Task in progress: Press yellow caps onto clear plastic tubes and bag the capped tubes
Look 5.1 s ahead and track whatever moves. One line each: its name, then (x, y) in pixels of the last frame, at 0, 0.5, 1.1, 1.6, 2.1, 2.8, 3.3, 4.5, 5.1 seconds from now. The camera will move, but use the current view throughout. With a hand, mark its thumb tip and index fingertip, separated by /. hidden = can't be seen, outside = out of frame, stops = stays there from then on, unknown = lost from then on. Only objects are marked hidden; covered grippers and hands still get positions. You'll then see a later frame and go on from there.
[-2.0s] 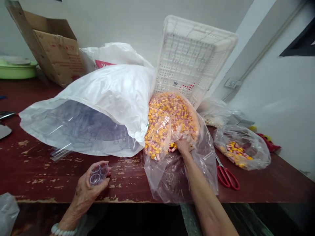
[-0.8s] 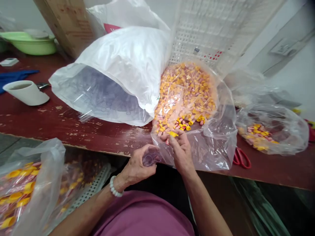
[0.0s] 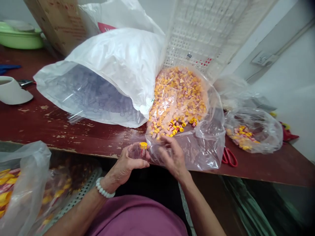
bunch of clear plastic tubes: (138, 151) (140, 155) (146, 157) (138, 156) (145, 157) (142, 156) (139, 159) (147, 163) (146, 166)
yellow cap with pink insert: hidden (174, 136) (152, 155) hidden hidden hidden hidden hidden hidden
yellow cap with pink insert: hidden hidden hidden hidden (161, 150) (146, 151) hidden hidden hidden
yellow cap with pink insert: hidden hidden hidden hidden hidden hidden hidden (172, 147) (147, 155)
left hand: (148, 165)/(149, 153) (147, 166)/(148, 152) (147, 170)/(151, 156) (143, 166)/(145, 155) (143, 168)/(150, 158) (145, 170)/(150, 157) (145, 172)/(148, 163) (148, 179)/(155, 164) (148, 183)/(151, 172)
right hand: (158, 148)/(161, 135) (175, 138)/(173, 133) (161, 167)/(150, 155) (174, 135)/(169, 132) (160, 152)/(155, 147) (137, 180)/(139, 158) (136, 173)/(142, 149) (170, 149)/(172, 142) (157, 177)/(147, 158)

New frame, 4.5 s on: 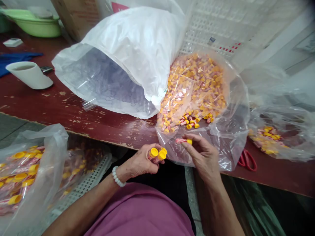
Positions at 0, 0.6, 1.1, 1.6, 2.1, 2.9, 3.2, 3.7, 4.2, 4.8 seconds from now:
bunch of clear plastic tubes: (157, 155) (157, 158) (149, 153) (90, 150) (28, 147) hidden hidden hidden hidden hidden
bunch of clear plastic tubes: (89, 106) (89, 106) (89, 106) (89, 106) (89, 106) (89, 106) (89, 106) (90, 106) (115, 136) (120, 132)
yellow cap with pink insert: (186, 142) (159, 148) hidden hidden hidden hidden hidden hidden hidden hidden
left hand: (158, 171)/(166, 157) (158, 175)/(162, 165) (153, 169)/(157, 160) unknown
right hand: (184, 143)/(186, 136) (167, 171)/(158, 150) (147, 177)/(155, 142) (141, 168)/(142, 143) (136, 157)/(133, 140) (132, 159)/(127, 148) (136, 160)/(130, 150) (135, 153)/(128, 144) (122, 138)/(118, 126) (128, 137)/(126, 128)

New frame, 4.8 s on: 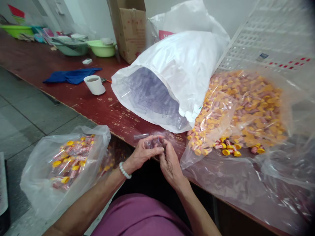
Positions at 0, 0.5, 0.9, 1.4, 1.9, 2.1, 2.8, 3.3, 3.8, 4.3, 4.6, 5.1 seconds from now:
bunch of clear plastic tubes: (154, 143) (124, 126) (137, 134) (154, 137) (163, 146) (165, 148) (181, 149) (168, 142) (170, 155) (174, 156) (169, 152) (172, 158)
left hand: (164, 150)/(164, 139) (131, 122)/(130, 124) (144, 138)/(141, 128) (162, 140)/(157, 132) (169, 155)/(171, 144) (171, 159)/(174, 147) (188, 157)/(187, 148) (179, 150)/(172, 136) (179, 171)/(184, 156) (183, 164)/(181, 152) (181, 160)/(175, 147) (183, 167)/(179, 153)
right hand: (161, 149)/(159, 140) (144, 134)/(144, 133) (141, 135)/(142, 132) unknown

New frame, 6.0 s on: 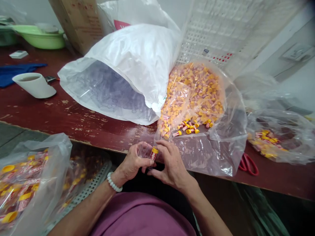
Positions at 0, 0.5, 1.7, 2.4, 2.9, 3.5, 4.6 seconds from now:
bunch of clear plastic tubes: (147, 153) (142, 147) (151, 152) (146, 149) (152, 160) (152, 160) (156, 158)
yellow cap with pink insert: (155, 151) (148, 143) (160, 153) (152, 147) (160, 159) (160, 159) (164, 158)
yellow cap with pink insert: hidden hidden (156, 147) (146, 144) (154, 155) (154, 155) (158, 155)
left hand: (154, 161)/(152, 151) (150, 152)/(147, 144) (161, 163)/(154, 153) (153, 157)/(147, 148) (159, 170)/(153, 156) (160, 170)/(154, 157) (162, 167)/(157, 156)
right hand: (152, 170)/(155, 148) (178, 137)/(176, 131) (163, 163)/(156, 146) (161, 136)/(169, 131) (180, 132)/(179, 125) (173, 129)/(172, 128) (181, 133)/(181, 130)

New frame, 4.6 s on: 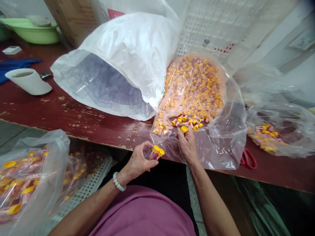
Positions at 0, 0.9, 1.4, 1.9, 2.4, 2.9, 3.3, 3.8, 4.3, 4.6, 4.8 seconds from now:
bunch of clear plastic tubes: (154, 153) (150, 151) (148, 148) (150, 149) (158, 155) (159, 156) (155, 159) (148, 157) (16, 160) (12, 176) hidden
yellow cap with pink insert: (184, 130) (152, 147) (149, 144) hidden hidden hidden hidden hidden hidden hidden hidden
yellow cap with pink insert: hidden hidden hidden hidden (180, 127) (158, 147) (152, 150) hidden hidden hidden hidden
left hand: (160, 162)/(154, 151) (159, 163)/(157, 149) (156, 159)/(154, 148) (158, 156)/(154, 148) (163, 164)/(160, 153) (163, 167)/(164, 156) (160, 173)/(164, 160) (157, 173)/(152, 160) (36, 162)/(22, 164) (27, 179)/(8, 173) (37, 178)/(9, 170)
right hand: (179, 128)/(179, 125) (156, 147)/(150, 139) (145, 162)/(149, 136) (170, 136)/(170, 126) (181, 128)/(180, 126) (156, 170)/(159, 146) (145, 181)/(151, 151) (138, 177)/(143, 147) (95, 170)/(85, 154) (95, 170)/(86, 164) (95, 164)/(84, 158)

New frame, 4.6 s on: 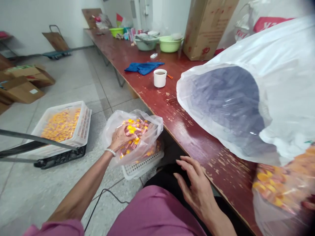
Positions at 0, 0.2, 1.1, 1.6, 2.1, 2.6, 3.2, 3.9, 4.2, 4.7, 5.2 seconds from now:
clear plastic bag of capped tubes: (133, 136) (133, 136) (130, 138) (134, 131) (133, 134) (129, 134) (126, 135) stops
bunch of clear plastic tubes: hidden hidden hidden hidden hidden hidden hidden (242, 161) (229, 161) (233, 163) (239, 168)
clear plastic tube: hidden hidden hidden hidden hidden hidden hidden hidden (189, 125) (191, 131) (194, 130)
left hand: (133, 136)/(129, 127) (136, 139)/(130, 125) (111, 133)/(107, 133) (103, 124)/(102, 124) (104, 124)/(100, 121) (116, 120)/(115, 114) (195, 143)/(202, 138) (208, 153)/(222, 145) (201, 144)/(216, 135) (187, 135)/(192, 123) (190, 131)/(191, 129)
right hand: (179, 174)/(176, 163) (182, 169)/(178, 158) (151, 122)/(157, 117) (168, 114)/(170, 116) (166, 120)/(170, 116) (166, 128)/(170, 115) (231, 126)/(232, 120) (251, 167)/(247, 153) (231, 176)/(231, 161) (238, 176)/(240, 159) (238, 174)/(249, 166)

